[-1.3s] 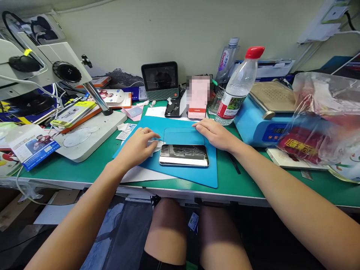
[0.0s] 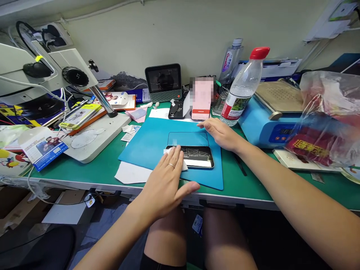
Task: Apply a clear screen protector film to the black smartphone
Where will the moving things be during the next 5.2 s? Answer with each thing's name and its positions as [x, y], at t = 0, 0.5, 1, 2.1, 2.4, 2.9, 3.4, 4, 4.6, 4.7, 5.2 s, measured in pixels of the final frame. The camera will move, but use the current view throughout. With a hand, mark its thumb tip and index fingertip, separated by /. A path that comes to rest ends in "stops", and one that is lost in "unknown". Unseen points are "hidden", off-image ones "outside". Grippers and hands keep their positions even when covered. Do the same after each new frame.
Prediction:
small white cleaning cloth: [175, 159] [201, 167] [171, 159] [214, 157] [197, 162] [221, 160] [160, 161] [157, 161] stops
left hand: [197, 183]/[185, 152] [225, 204]/[200, 162] [177, 173]/[166, 153] [232, 170]/[211, 147] [207, 179]/[193, 156] [247, 181]/[215, 151] [174, 176]/[164, 152] [163, 156]/[163, 148] [179, 128]/[176, 130] [179, 126]/[177, 130] [185, 127]/[182, 131]
right hand: [204, 123]/[195, 128] [205, 123]/[195, 128] [205, 123]/[195, 129] [210, 123]/[198, 131] [205, 124]/[198, 133] [207, 123]/[197, 131] [203, 121]/[195, 127] [200, 125]/[196, 131] [196, 126]/[198, 134] stops

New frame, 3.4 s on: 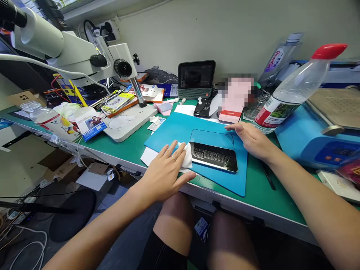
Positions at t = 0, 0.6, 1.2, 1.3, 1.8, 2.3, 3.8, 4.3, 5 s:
clear screen protector with black border: [212, 140] [211, 142] [212, 140] [213, 140] [213, 139] [217, 133] [216, 136] [219, 137] [213, 152]
left hand: [196, 173]/[187, 148] [188, 152]/[187, 144] [205, 129]/[201, 129] [205, 126]/[202, 130] [211, 128]/[206, 132] [212, 124]/[210, 131] [212, 130]/[222, 135] [214, 140]/[216, 129] [199, 166]/[200, 141]
right hand: [235, 125]/[222, 130] [230, 128]/[222, 135] [225, 129]/[223, 138] [224, 129]/[224, 137] [223, 131]/[225, 138] [232, 125]/[232, 130] [235, 130]/[227, 135] [233, 132]/[224, 127] [227, 163]/[224, 140]

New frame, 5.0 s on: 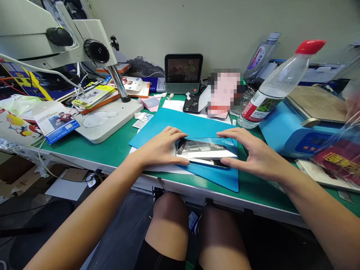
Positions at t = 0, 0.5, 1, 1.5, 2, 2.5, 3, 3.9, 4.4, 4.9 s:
left hand: [191, 164]/[191, 137] [188, 161]/[187, 140] [187, 161]/[187, 141] [189, 161]/[187, 142] [190, 161]/[188, 142] [190, 161]/[189, 141] [190, 164]/[189, 140] [189, 162]/[188, 142] [185, 152]/[186, 136] [169, 147]/[168, 151]
right hand: [220, 159]/[216, 135] [217, 166]/[212, 140] [218, 172]/[212, 141] [220, 172]/[213, 141] [221, 172]/[214, 141] [220, 170]/[214, 142] [221, 169]/[213, 140] [219, 172]/[214, 140] [223, 168]/[213, 140] [233, 158]/[212, 140]

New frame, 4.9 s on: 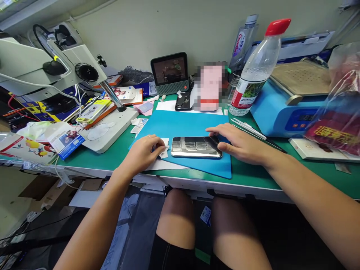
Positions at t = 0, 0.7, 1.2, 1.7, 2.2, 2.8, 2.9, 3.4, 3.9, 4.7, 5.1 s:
small white cleaning cloth: [163, 148] [173, 145] [165, 148] [164, 146] [172, 146] [170, 147] [170, 147] [174, 150] [180, 149] [182, 146] [186, 144]
left hand: [164, 146]/[163, 150] [175, 142]/[173, 146] [166, 145]/[166, 148] [165, 156]/[166, 156] [175, 152]/[176, 154] [172, 153]/[174, 156] [173, 152]/[174, 155] [177, 158]/[179, 160] [185, 165]/[188, 157] [195, 167]/[193, 150] [198, 161]/[197, 149]
right hand: [218, 146]/[204, 132] [227, 136]/[205, 132] [228, 137]/[205, 132] [226, 136]/[205, 131] [225, 135]/[205, 132] [225, 136]/[205, 131] [225, 136]/[205, 131] [227, 135]/[205, 131] [227, 134]/[205, 131] stops

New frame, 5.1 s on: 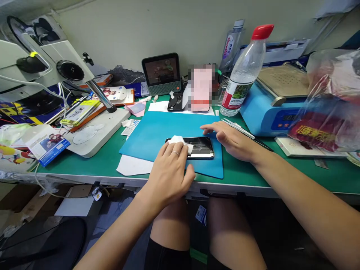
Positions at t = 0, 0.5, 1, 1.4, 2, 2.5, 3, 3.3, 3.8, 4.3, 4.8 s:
small white cleaning cloth: [178, 146] [176, 145] [176, 141] [180, 144] [181, 141] [180, 142] [174, 143] [172, 147] [174, 146] [180, 147] [187, 145]
left hand: [190, 162]/[189, 150] [190, 163]/[188, 147] [190, 157]/[188, 144] [196, 163]/[191, 145] [196, 155]/[192, 143] [194, 157]/[191, 144] [186, 158]/[185, 144] [183, 163]/[184, 147] [182, 162]/[184, 146] [191, 169]/[191, 151] [193, 163]/[193, 146]
right hand: [219, 133]/[198, 129] [219, 133]/[198, 130] [219, 133]/[198, 130] [218, 132]/[199, 130] [202, 154]/[197, 134] [201, 160]/[197, 138] [200, 160]/[197, 138] [200, 159]/[197, 138] [201, 159]/[197, 138] [201, 165]/[195, 134] [200, 164]/[195, 122]

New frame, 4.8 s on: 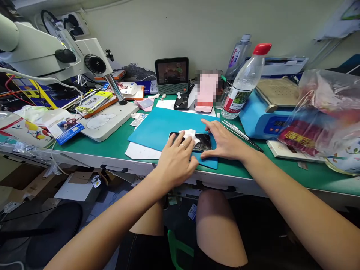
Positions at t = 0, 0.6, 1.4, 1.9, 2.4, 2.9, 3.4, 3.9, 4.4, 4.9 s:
small white cleaning cloth: [190, 138] [203, 134] [178, 137] [191, 134] [172, 134] [193, 133] [210, 139] [173, 137] [178, 139] [206, 136]
left hand: [193, 154]/[195, 141] [214, 157]/[212, 138] [194, 152]/[186, 143] [204, 149]/[196, 136] [180, 151]/[176, 138] [203, 149]/[201, 136] [234, 160]/[218, 141] [182, 153]/[176, 141] [188, 158]/[182, 144] [225, 154]/[214, 136]
right hand: [199, 156]/[199, 120] [201, 151]/[197, 127] [199, 156]/[198, 131] [199, 154]/[201, 133] [198, 157]/[200, 135] [208, 144]/[202, 137] [214, 138]/[204, 137] [214, 136]/[203, 138] [216, 134]/[203, 138] [217, 134]/[206, 137]

